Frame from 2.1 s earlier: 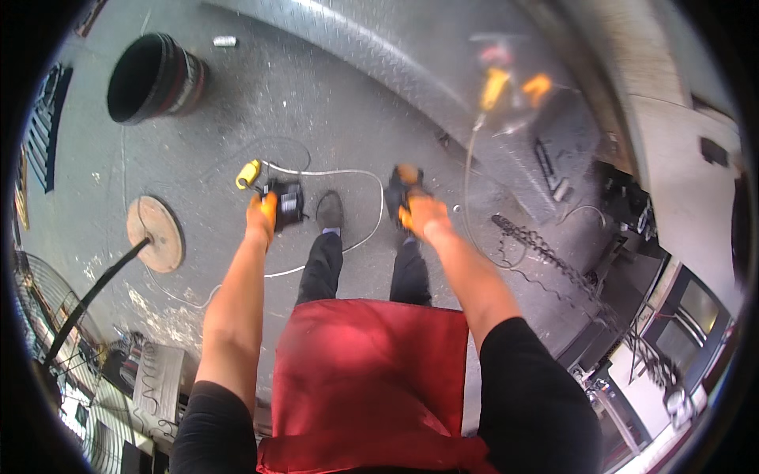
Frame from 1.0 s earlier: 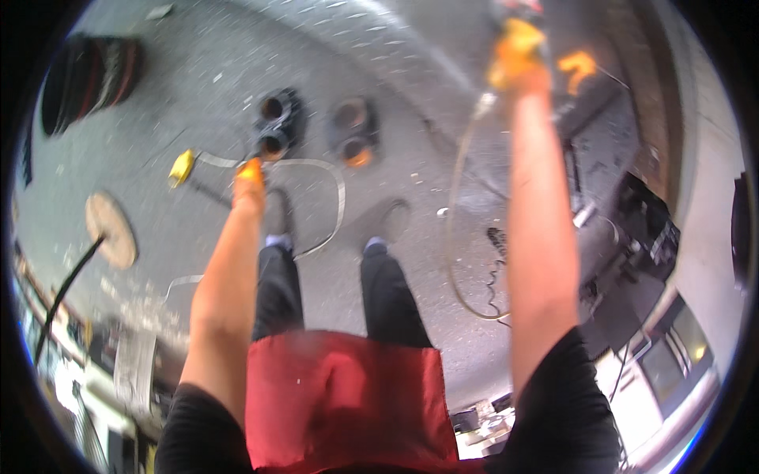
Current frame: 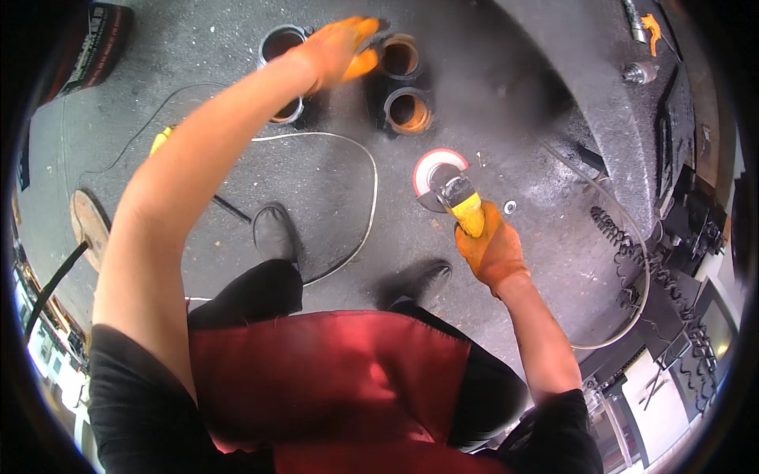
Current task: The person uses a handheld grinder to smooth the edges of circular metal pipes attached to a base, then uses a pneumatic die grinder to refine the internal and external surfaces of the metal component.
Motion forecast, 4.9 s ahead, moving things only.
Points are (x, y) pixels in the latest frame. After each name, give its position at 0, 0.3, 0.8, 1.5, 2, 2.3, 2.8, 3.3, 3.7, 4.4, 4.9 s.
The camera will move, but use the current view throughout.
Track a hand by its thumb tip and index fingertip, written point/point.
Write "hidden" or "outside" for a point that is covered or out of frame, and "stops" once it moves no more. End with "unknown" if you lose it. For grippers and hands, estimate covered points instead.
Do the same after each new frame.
yellow angle grinder with red disc: (454, 193) (425, 156) (435, 158) (451, 129) (459, 136) (454, 132) (462, 132) (461, 112) (421, 125) (460, 175) (434, 154)
left hand: (370, 54)/(377, 29) (388, 49)/(400, 29) (386, 47)/(395, 28) (382, 42)/(392, 22) (378, 43)/(391, 23) (377, 43)/(390, 25) (382, 41)/(392, 23) (373, 45)/(388, 25) (372, 44)/(388, 28) (381, 38)/(386, 26) (375, 44)/(378, 45)
right hand: (460, 226)/(473, 211) (438, 188)/(453, 174) (441, 188)/(458, 175) (457, 160)/(472, 151) (457, 173)/(474, 164) (453, 170)/(468, 163) (455, 169)/(470, 165) (468, 145)/(482, 131) (439, 157)/(454, 141) (464, 201)/(478, 189) (451, 184)/(465, 170)

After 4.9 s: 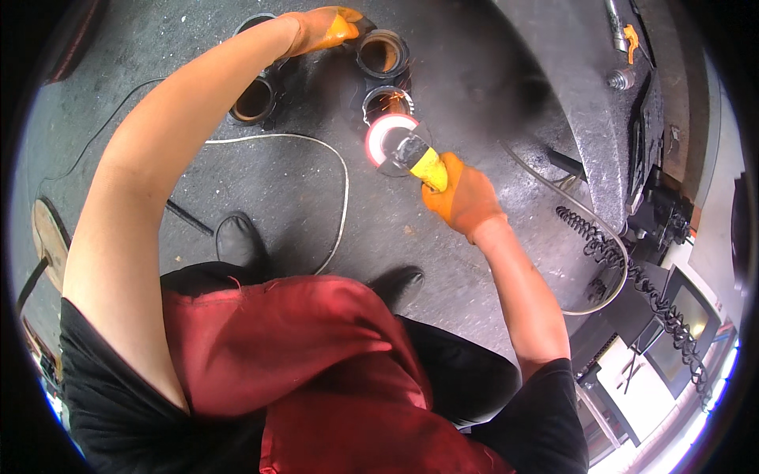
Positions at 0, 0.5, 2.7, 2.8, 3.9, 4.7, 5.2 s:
black twin-pipe metal casting: (384, 81) (383, 75) (391, 106) stops
yellow angle grinder with red disc: (415, 156) (424, 118) (448, 137) (454, 140) (452, 138) (475, 107) (479, 110)
left hand: (353, 41)/(355, 42) (341, 37)/(352, 30) (346, 121)/(347, 85) stops
right hand: (431, 188)/(444, 173) (440, 153)/(453, 134) (450, 159)/(464, 145) (452, 163)/(465, 150) (456, 166)/(469, 154) (476, 133)/(485, 118) (480, 132)/(490, 118)

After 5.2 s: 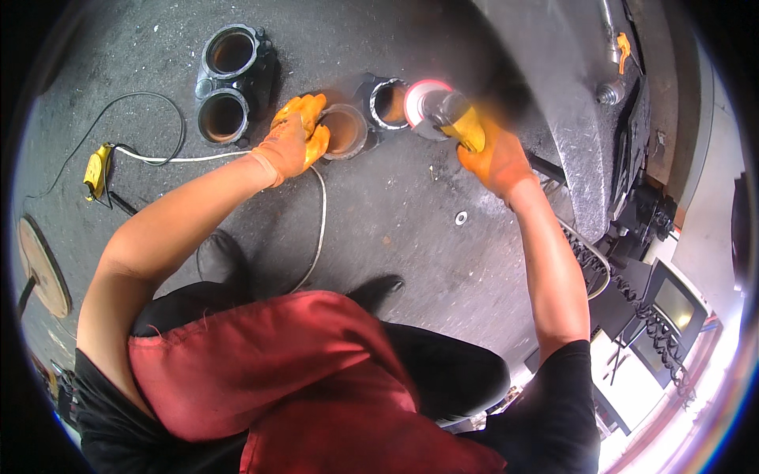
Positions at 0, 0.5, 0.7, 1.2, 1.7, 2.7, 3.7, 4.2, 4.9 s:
black twin-pipe metal casting: (365, 116) (359, 116) (359, 114) (360, 114) (359, 112) (355, 96) (361, 114) (371, 109) (362, 280)
yellow angle grinder with red disc: (454, 117) (444, 122) (437, 111) (430, 150) (423, 160) (386, 142) (469, 182) (466, 188) (459, 239)
left hand: (318, 130)/(318, 99) (315, 128)/(317, 101) (316, 129)/(319, 100) (314, 127)/(315, 99) (314, 127)/(316, 96) (289, 100)/(296, 82) (318, 173)/(328, 148) (340, 142)/(337, 126) (283, 376)/(244, 320)
right hand: (456, 141)/(466, 125) (449, 147)/(460, 132) (441, 146)/(451, 132) (432, 174)/(444, 161) (424, 186)/(438, 171) (397, 183)/(414, 165) (449, 197)/(455, 191) (449, 206)/(453, 197) (444, 262)/(447, 250)

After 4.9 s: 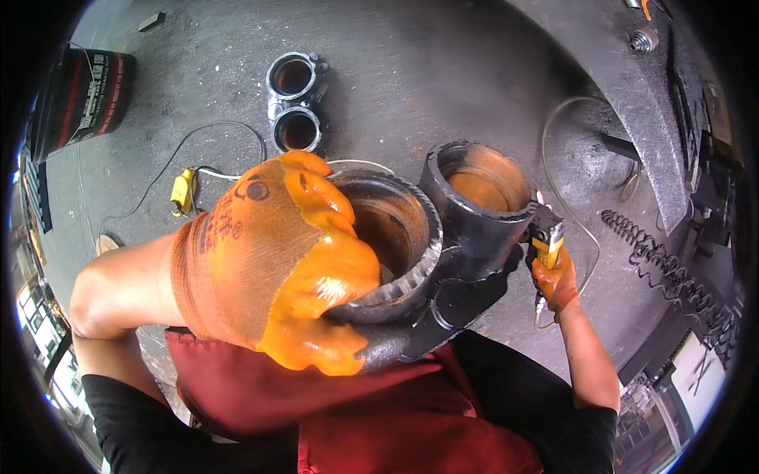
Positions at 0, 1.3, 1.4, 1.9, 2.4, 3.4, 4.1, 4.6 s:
black twin-pipe metal casting: (427, 249) (310, 107) (305, 106) (378, 92) (380, 99) (382, 96) (373, 96) (384, 95)
yellow angle grinder with red disc: (546, 236) (528, 204) (522, 196) (536, 186) (462, 87) (463, 99) (415, 102) (428, 99)
left hand: (344, 345)/(311, 283) (289, 121)/(263, 101) (298, 133)/(280, 116) (354, 99)/(364, 71) (352, 142)/(341, 99) (353, 140)/(344, 97) (353, 140)/(337, 104) (351, 122)/(348, 93)
right hand: (532, 260)/(534, 248) (515, 238)/(519, 219) (511, 231)/(515, 213) (525, 221)/(529, 199) (474, 119)/(487, 105) (473, 129)/(488, 116) (436, 138)/(452, 119) (442, 132)/(460, 116)

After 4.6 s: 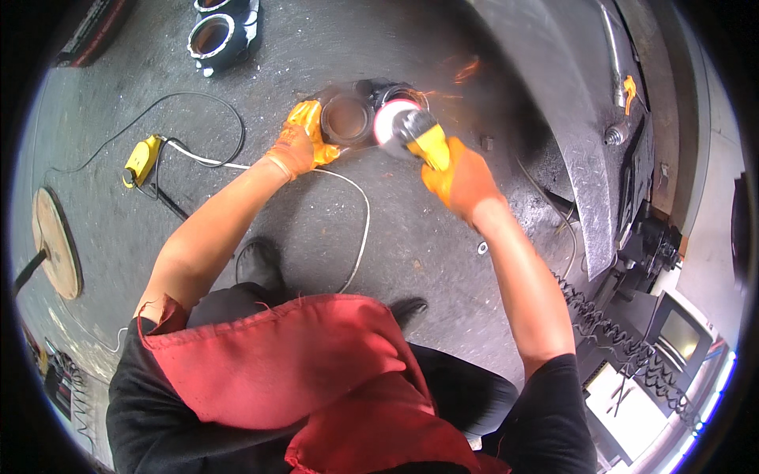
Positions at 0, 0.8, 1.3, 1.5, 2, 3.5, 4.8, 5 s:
black twin-pipe metal casting: (369, 113) (371, 123) (381, 122) (377, 117) (373, 104) (374, 111) (344, 118) (344, 118)
yellow angle grinder with red disc: (420, 134) (415, 138) (421, 147) (471, 153) (429, 110) (428, 157) (392, 178) (366, 153)
left hand: (330, 131)/(336, 101) (332, 144)/(328, 112) (334, 141)/(330, 110) (337, 145)/(332, 110) (341, 147)/(338, 106) (339, 150)/(332, 106) (318, 140)/(315, 111) (315, 141)/(313, 108)
right hand: (427, 168)/(442, 156) (430, 173)/(443, 159) (434, 179)/(447, 164) (475, 179)/(487, 164) (445, 135)/(454, 119) (436, 193)/(448, 181) (393, 204)/(410, 191) (375, 192)/(395, 178)

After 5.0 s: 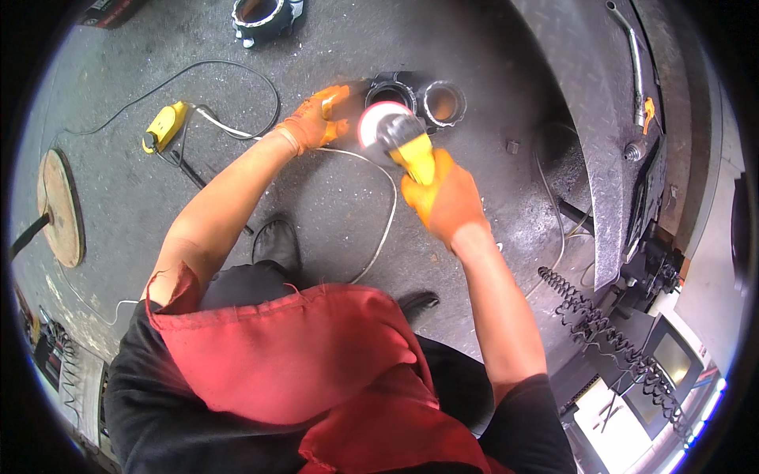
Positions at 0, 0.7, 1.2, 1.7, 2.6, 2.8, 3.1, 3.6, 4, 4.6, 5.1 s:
yellow angle grinder with red disc: (403, 142) (406, 141) (441, 155) (401, 108) (420, 100) (444, 105) (439, 108) (439, 114) (434, 136) (429, 139) (473, 194)
right hand: (410, 181)/(428, 169) (416, 178)/(432, 166) (445, 185)/(460, 173) (426, 137)/(436, 119) (446, 124)/(453, 106) (463, 133)/(469, 117) (453, 140)/(464, 126) (438, 148)/(452, 140) (436, 172)/(450, 165) (423, 177)/(438, 170) (458, 216)/(464, 201)

